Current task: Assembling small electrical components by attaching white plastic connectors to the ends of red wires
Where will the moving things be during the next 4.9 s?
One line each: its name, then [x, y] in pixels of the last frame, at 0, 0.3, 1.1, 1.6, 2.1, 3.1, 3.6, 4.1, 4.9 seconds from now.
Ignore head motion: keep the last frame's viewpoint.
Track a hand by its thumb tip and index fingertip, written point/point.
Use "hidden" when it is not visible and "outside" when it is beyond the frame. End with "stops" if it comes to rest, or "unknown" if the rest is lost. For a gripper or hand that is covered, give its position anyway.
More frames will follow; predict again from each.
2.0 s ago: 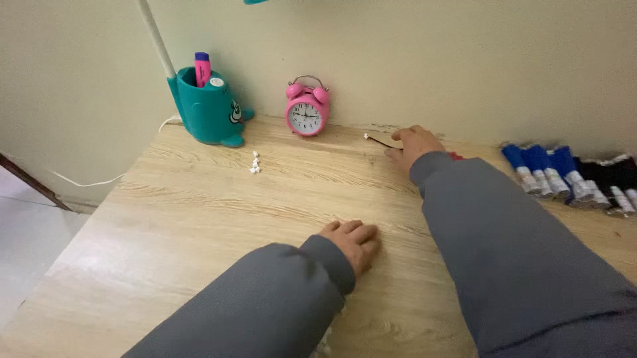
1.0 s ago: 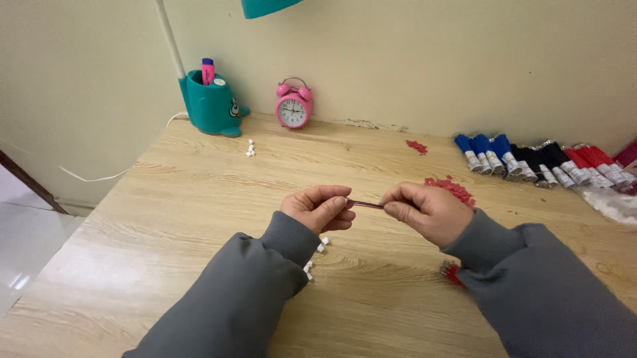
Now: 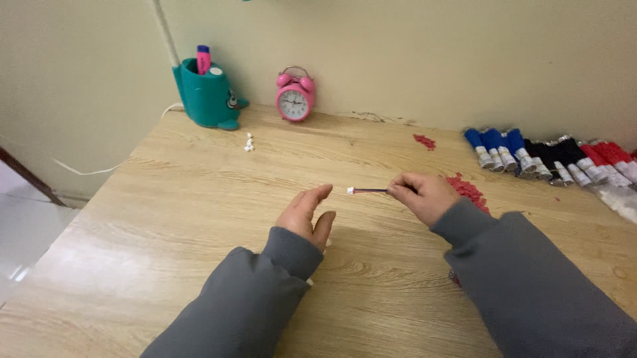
dark cable with white plugs: [375, 190] [377, 193] [366, 178] [354, 168] [357, 163] [366, 166] stops
bundle of red wires: [455, 277] hidden hidden hidden hidden [474, 279] [439, 245] [446, 259] [430, 254]
white printed paper wrapper: hidden hidden hidden hidden hidden [498, 295] [456, 235] [459, 253] [444, 249]
left hand: [331, 214]/[329, 186] [346, 249]/[341, 210] [350, 262]/[337, 228] [350, 263]/[337, 229] [350, 263]/[338, 226] [442, 337]/[461, 294] [455, 269]/[448, 254] [456, 280]/[456, 272] [437, 272]/[427, 249]
right hand: [393, 190]/[392, 192] [389, 194]/[391, 193] [375, 180]/[375, 180] [363, 167]/[366, 170] [368, 158]/[369, 160] [498, 311]/[512, 296] [478, 259]/[490, 255] [470, 262]/[474, 267] [462, 280]/[464, 280]

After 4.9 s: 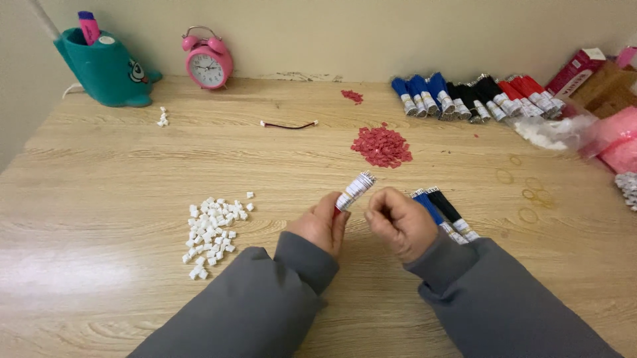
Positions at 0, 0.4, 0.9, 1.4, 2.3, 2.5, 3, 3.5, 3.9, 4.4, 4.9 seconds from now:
bundle of red wires: [345, 200] [364, 216] [354, 208] [350, 207] [352, 211] [361, 208] [370, 214] [371, 214] [388, 227] [389, 249] [368, 252]
white printed paper wrapper: [353, 192] [374, 211] [361, 203] [357, 201] [360, 205] [369, 200] [379, 208] [383, 210] [522, 214] hidden hidden
left hand: [347, 214]/[340, 195] [359, 231]/[359, 210] [350, 225]/[345, 208] [344, 222]/[344, 206] [347, 227]/[348, 211] [359, 224]/[356, 205] [367, 235]/[366, 204] [366, 232]/[376, 207] [373, 248]/[386, 227] [376, 271]/[381, 240] [359, 273]/[364, 246]
right hand: [366, 217]/[369, 217] [422, 168]/[422, 179] [401, 180]/[404, 177] [396, 190]/[393, 185] [546, 185]/[547, 175] [415, 207]/[417, 196] [388, 214]/[396, 188] [394, 216]/[400, 195] [546, 233]/[554, 218] outside [423, 249]/[416, 211]

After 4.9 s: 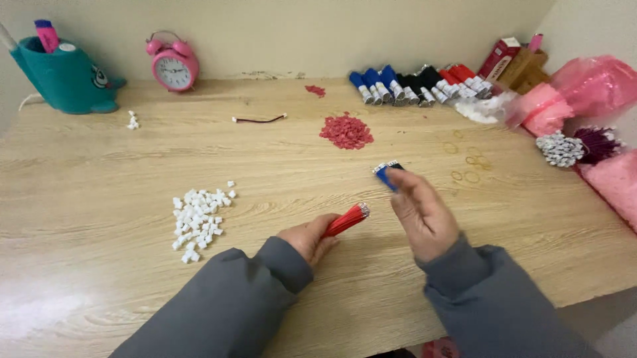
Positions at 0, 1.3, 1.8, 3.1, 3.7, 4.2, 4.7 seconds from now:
bundle of red wires: [343, 222] [334, 249] [335, 248] [334, 258] stops
wrapped bundle of blue wires: [386, 177] [386, 175] [415, 166] [407, 162] stops
wrapped bundle of black wires: [397, 167] [395, 168] [425, 158] [434, 167] stops
small bunch of red wires: hidden hidden hidden [314, 218] [323, 195] [282, 157] [298, 154]
left hand: [337, 241]/[340, 217] [325, 284]/[322, 238] [317, 272]/[317, 236] [316, 277]/[310, 258] [319, 272]/[313, 243] [237, 188]/[235, 176] [241, 175]/[236, 174]
right hand: [387, 204]/[379, 175] [382, 201]/[379, 183] [427, 183]/[423, 161] [324, 217]/[326, 221] [329, 196]/[323, 205] [292, 163]/[280, 161] [295, 163]/[295, 162]

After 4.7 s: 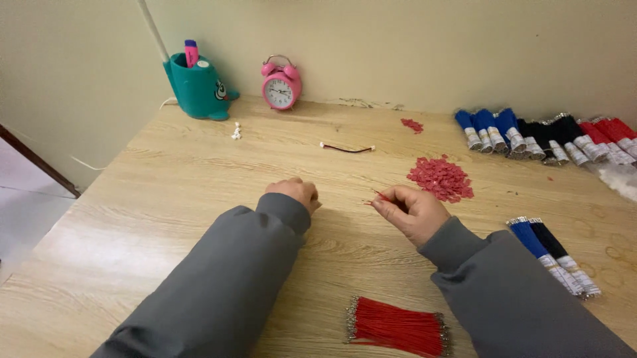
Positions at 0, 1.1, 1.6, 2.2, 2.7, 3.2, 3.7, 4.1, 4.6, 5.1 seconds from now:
small bunch of red wires: [382, 198] [386, 202] [385, 203] [385, 209] [383, 211] [377, 216] [371, 204] [373, 199] [385, 195] [371, 211]
single red wire: hidden hidden hidden [363, 209] [362, 211] [363, 214] [357, 210] [379, 194] stops
left hand: [318, 201]/[314, 199] [354, 208]/[358, 207] [352, 208]/[356, 206] [345, 202]/[354, 205] [349, 202]/[357, 207] [353, 207]/[357, 212] [345, 201]/[349, 203] [296, 190]/[297, 178] [304, 238]/[303, 229] [337, 216]/[337, 205]
right hand: [377, 206]/[377, 205] [367, 211]/[369, 205] [369, 210]/[371, 206] [368, 213]/[370, 209] [367, 215]/[369, 211] [363, 217]/[365, 216] [364, 209]/[364, 209] [373, 202]/[371, 198] [378, 202]/[379, 203] [366, 219]/[370, 217]

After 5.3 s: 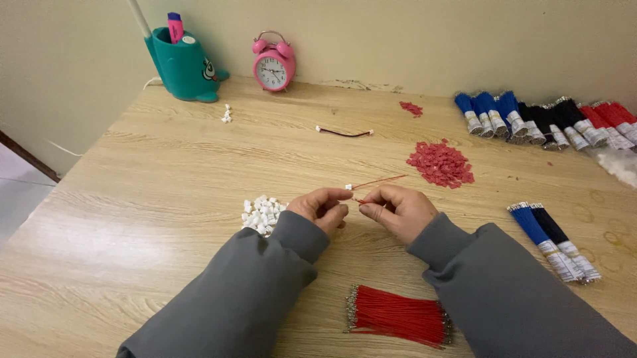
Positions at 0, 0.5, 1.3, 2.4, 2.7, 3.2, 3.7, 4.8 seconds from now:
small bunch of red wires: [366, 202] [365, 201] [371, 196] [371, 198] [373, 197] [376, 199] [376, 202] [373, 182]
left hand: [347, 209]/[349, 195] [350, 203]/[351, 199] [346, 199]/[351, 196] [344, 203]/[350, 191] [345, 201]/[347, 190] [345, 201]/[349, 192] [346, 202]/[347, 193] [301, 215]/[299, 209]
right hand: [363, 208]/[366, 207] [361, 203]/[361, 204] [360, 201]/[361, 197] [365, 204]/[367, 203] [367, 202]/[367, 198] [365, 204]/[366, 201] [363, 205]/[366, 203] [374, 188]/[373, 181]

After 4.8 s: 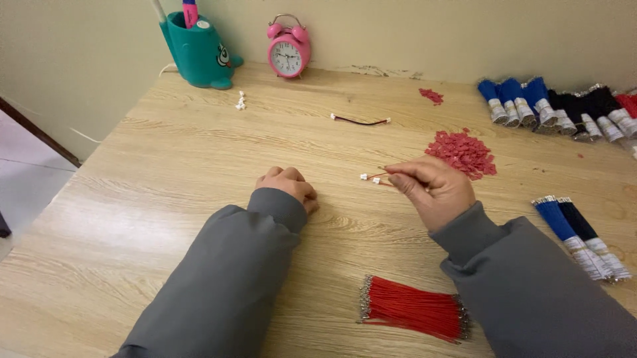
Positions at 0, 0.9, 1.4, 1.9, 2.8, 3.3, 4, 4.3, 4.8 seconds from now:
small bunch of red wires: [390, 171] [380, 190] [379, 189] [382, 190] [388, 194] [386, 200] [398, 171] [393, 173] [381, 188]
left hand: [314, 204]/[313, 197] [351, 190]/[360, 182] [350, 188]/[360, 183] [355, 188]/[364, 185] [356, 190]/[364, 188] [359, 194]/[365, 190] [301, 218]/[303, 200] [307, 212]/[309, 201] [323, 202]/[321, 196]
right hand: [391, 177]/[390, 169] [373, 192]/[375, 186] [376, 191]/[376, 187] [383, 191]/[383, 194] [376, 196]/[379, 197] [372, 197]/[374, 199] [400, 174]/[400, 169] [392, 180]/[395, 180] [376, 188]/[375, 187]

